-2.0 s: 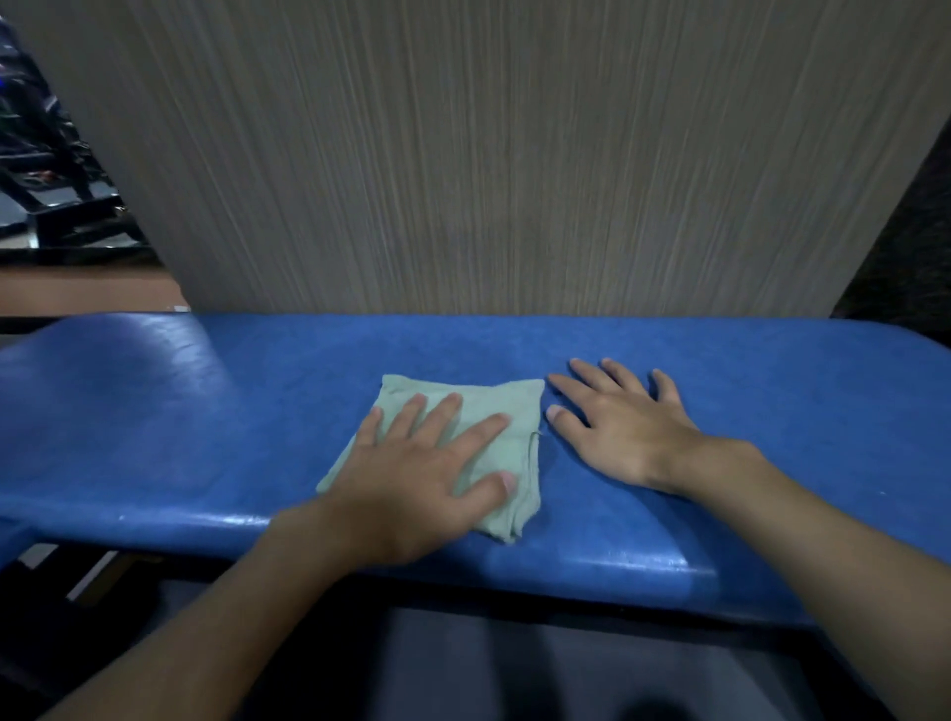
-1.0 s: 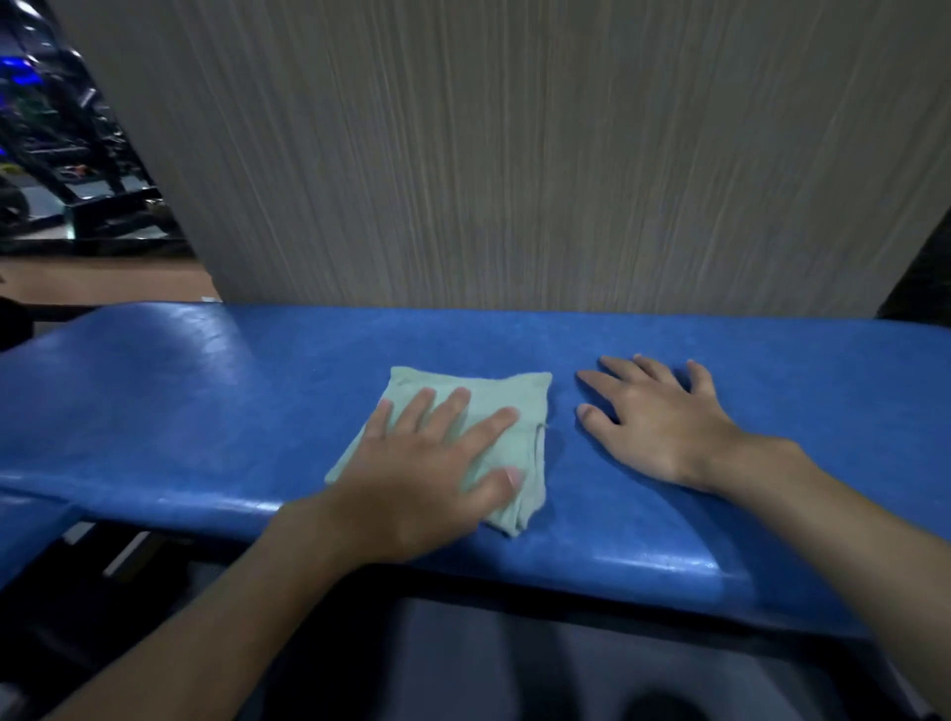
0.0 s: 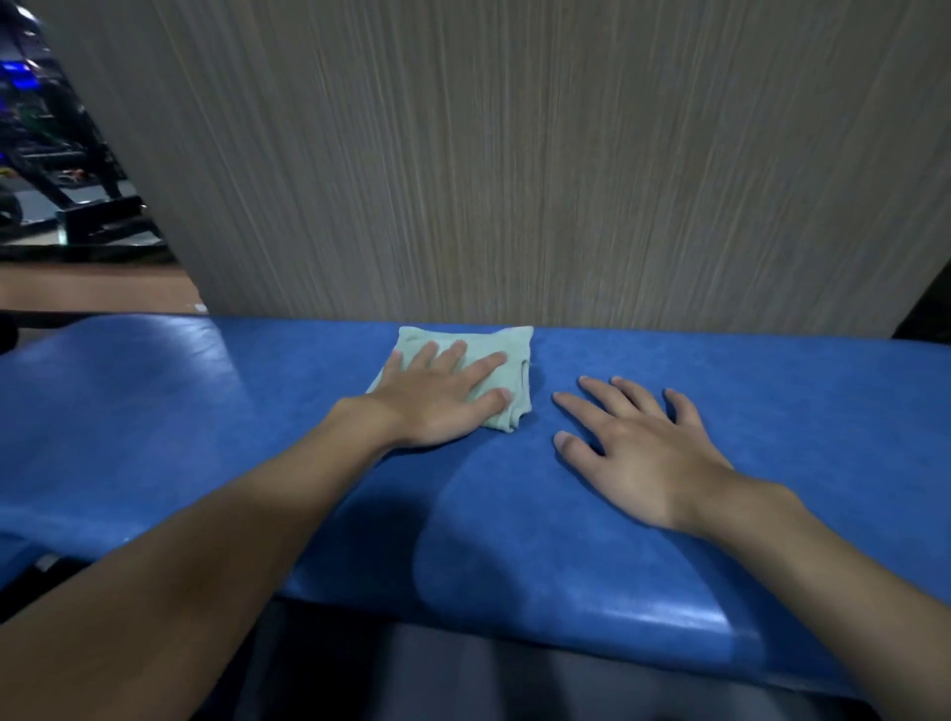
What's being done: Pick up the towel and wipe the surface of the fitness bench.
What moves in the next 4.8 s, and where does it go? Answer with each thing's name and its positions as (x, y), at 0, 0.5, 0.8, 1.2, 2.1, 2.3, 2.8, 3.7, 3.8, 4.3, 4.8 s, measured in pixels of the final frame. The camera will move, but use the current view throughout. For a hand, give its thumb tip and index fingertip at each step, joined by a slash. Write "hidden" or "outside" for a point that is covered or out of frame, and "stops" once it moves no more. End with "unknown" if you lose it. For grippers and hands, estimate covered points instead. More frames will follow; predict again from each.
light green towel: (461, 372) (426, 483) (452, 359) (445, 349) (429, 358) (437, 334) (385, 443) (420, 336) (412, 350) (353, 463) (414, 333)
left hand: (502, 391)/(501, 352) (487, 523)/(491, 432) (491, 374)/(491, 339) (487, 365)/(487, 332) (467, 375)/(469, 339) (472, 343)/(470, 318) (439, 477)/(447, 406) (456, 347)/(456, 320) (450, 365)/(452, 333) (395, 505)/(417, 418) (450, 345)/(449, 316)
right hand: (558, 428)/(556, 386) (539, 423)/(541, 384) (544, 423)/(543, 381) (541, 421)/(540, 379) (506, 418)/(514, 377) (505, 415)/(511, 377) (506, 419)/(512, 381) (497, 409)/(502, 372) (496, 409)/(502, 371) (478, 407)/(486, 374) (478, 406)/(486, 367)

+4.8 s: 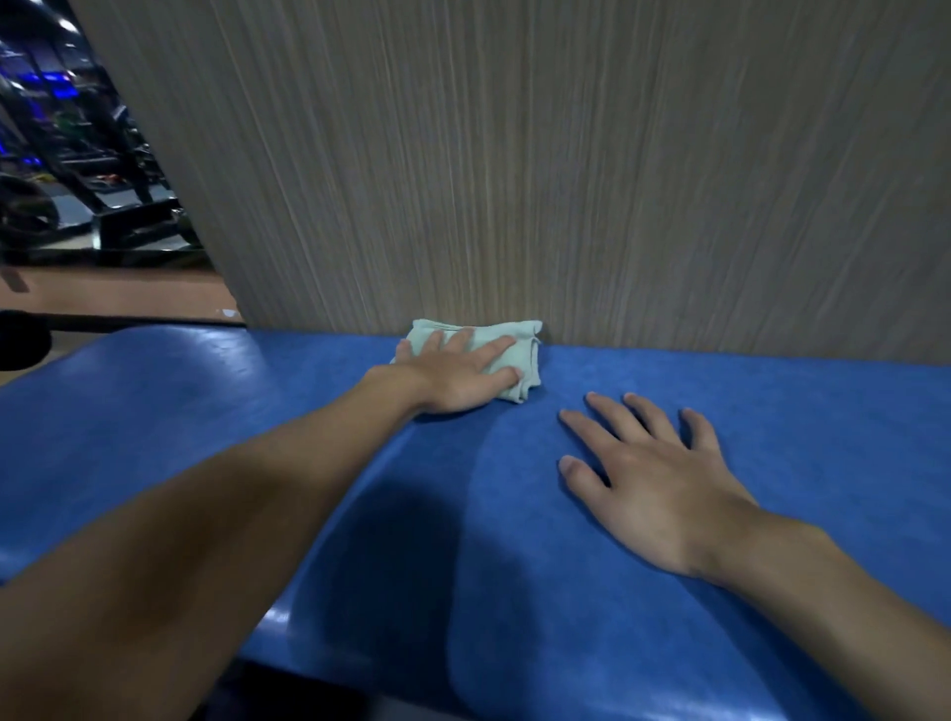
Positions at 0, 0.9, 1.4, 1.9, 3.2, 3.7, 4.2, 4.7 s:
light green towel: (473, 355) (424, 418) (426, 378) (375, 492) (378, 408) (386, 380) (289, 504) (377, 353)
left hand: (515, 369)/(509, 335) (460, 447)/(470, 394) (462, 399)/(467, 360) (417, 546)/(448, 452) (413, 435)/(423, 386) (421, 402)/(429, 363) (326, 556)/(365, 457) (407, 368)/(412, 338)
right hand: (566, 450)/(564, 399) (534, 449)/(532, 401) (529, 448)/(529, 402) (509, 439)/(517, 395) (460, 441)/(467, 392) (455, 441)/(465, 393) (421, 446)/(436, 402) (418, 445)/(432, 399)

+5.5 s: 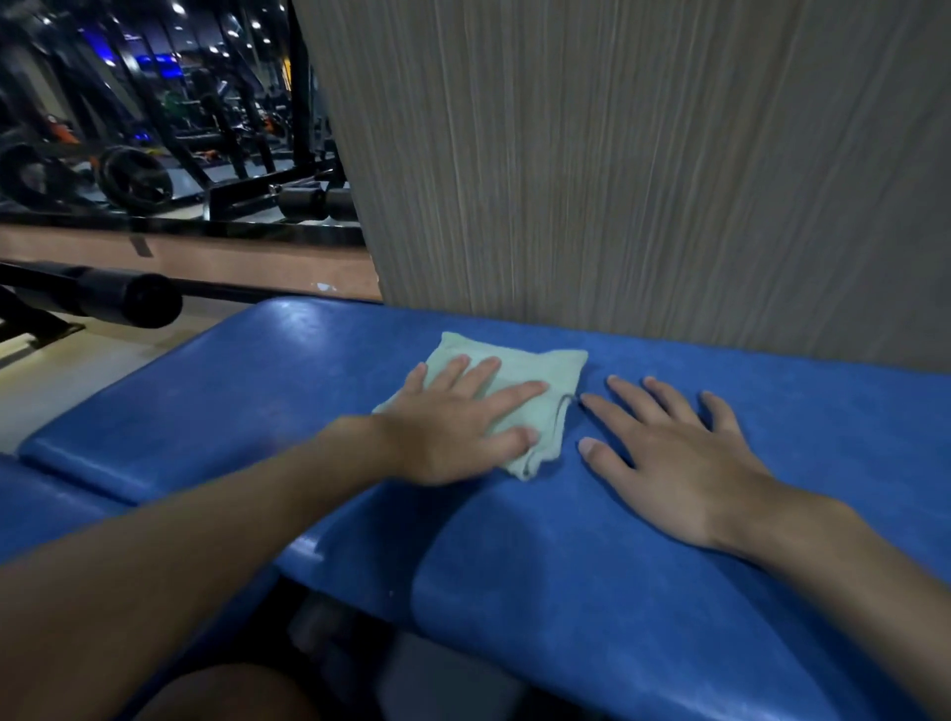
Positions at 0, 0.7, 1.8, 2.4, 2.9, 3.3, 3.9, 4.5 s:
light green towel: (496, 398) (417, 478) (354, 478) (448, 329) (326, 461) (379, 390) (359, 393) (368, 354)
left hand: (530, 430)/(540, 378) (458, 541)/(482, 447) (383, 534)/(424, 445) (474, 345)/(480, 315) (360, 517)/(397, 435) (408, 418)/(424, 370) (385, 426)/(405, 376) (394, 378)/(406, 340)
right hand: (586, 435)/(583, 385) (558, 410)/(557, 365) (538, 411)/(539, 371) (517, 409)/(519, 364) (514, 413)/(519, 375) (467, 416)/(474, 371) (465, 417)/(472, 375) (429, 398)/(436, 359)

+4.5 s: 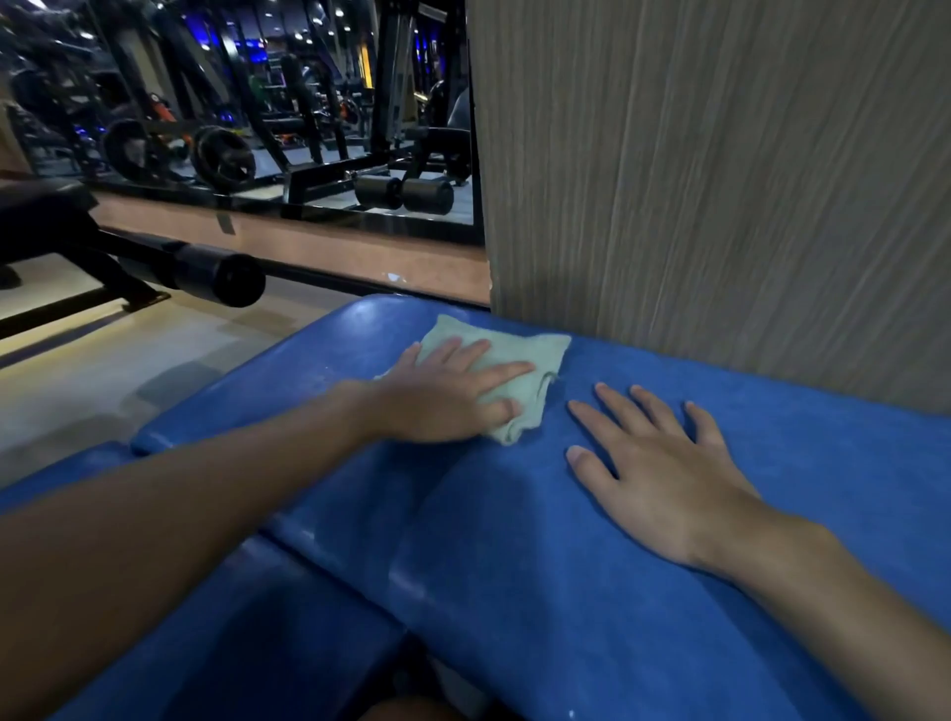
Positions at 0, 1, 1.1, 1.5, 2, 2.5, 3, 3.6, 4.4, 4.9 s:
light green towel: (487, 373) (422, 410) (459, 367) (467, 346) (357, 448) (457, 320) (329, 434) (416, 315) (319, 378) (369, 321)
left hand: (518, 405)/(526, 360) (448, 449)/(474, 392) (479, 394)/(494, 353) (494, 372)/(502, 335) (377, 494)/(414, 422) (486, 335)/(488, 304) (337, 480)/(382, 414) (441, 330)/(453, 303) (340, 403)/(370, 363) (389, 333)/(397, 307)
right hand: (574, 441)/(571, 389) (537, 423)/(537, 376) (537, 422)/(537, 374) (534, 423)/(535, 376) (491, 410)/(498, 368) (493, 412)/(497, 366) (491, 416)/(497, 374) (474, 404)/(481, 360) (461, 397)/(472, 358) (461, 403)/(472, 360)

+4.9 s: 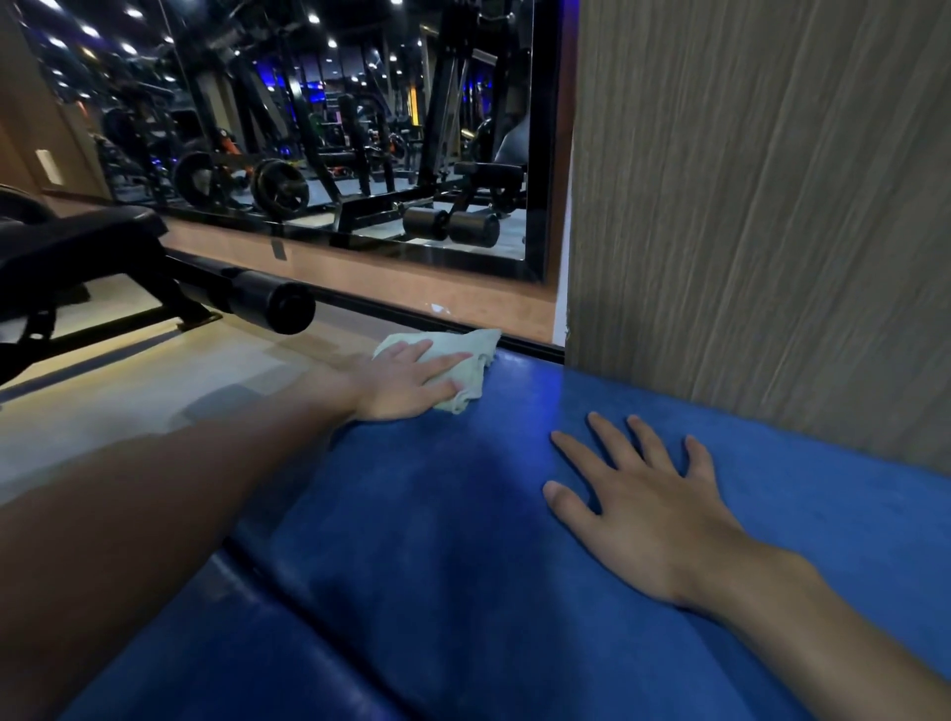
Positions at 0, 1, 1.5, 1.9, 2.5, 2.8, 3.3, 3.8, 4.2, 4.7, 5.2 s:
light green towel: (435, 367) (447, 358) (518, 381) (625, 409) outside outside outside outside outside hidden hidden
left hand: (458, 383)/(464, 352) (479, 366)/(479, 339) (564, 397)/(564, 365) (680, 432)/(675, 393) outside outside outside outside outside unknown
right hand: (552, 480)/(557, 423) (598, 470)/(600, 418) (785, 509)/(774, 452) (916, 550)/(885, 480) outside outside outside outside outside unknown

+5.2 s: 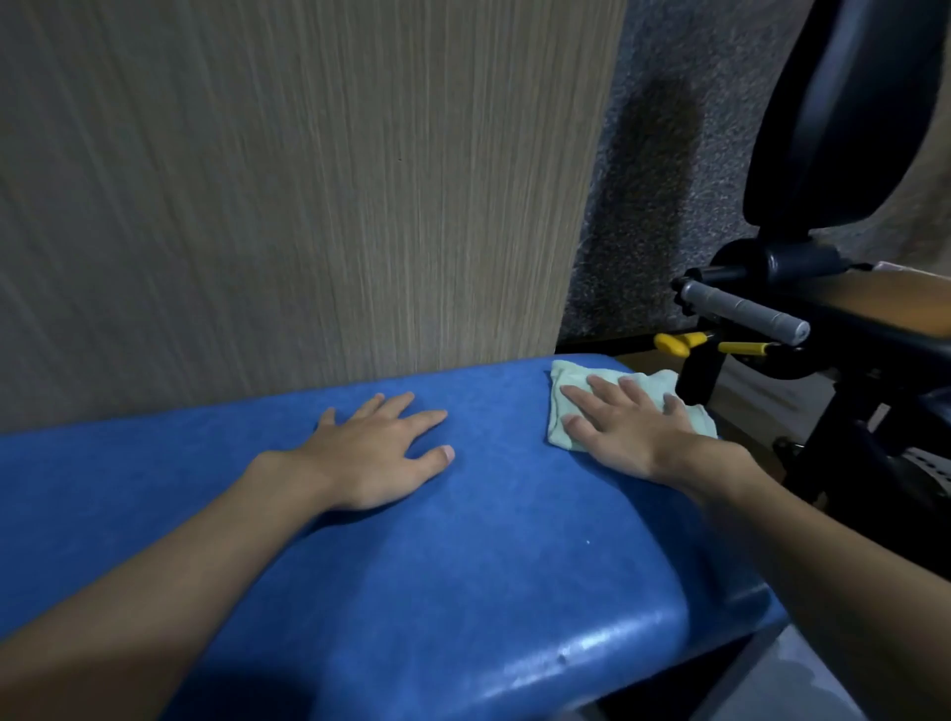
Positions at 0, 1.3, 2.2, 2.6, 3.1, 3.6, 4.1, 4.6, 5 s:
light green towel: (624, 409) (342, 471) (66, 516) outside outside outside outside outside outside
left hand: (451, 447)/(443, 406) (298, 434)/(306, 405) (117, 512)/(124, 446) outside outside outside outside outside outside
right hand: (569, 412)/(564, 382) (357, 417)/(362, 388) (178, 494)/(207, 443) outside outside outside outside outside outside

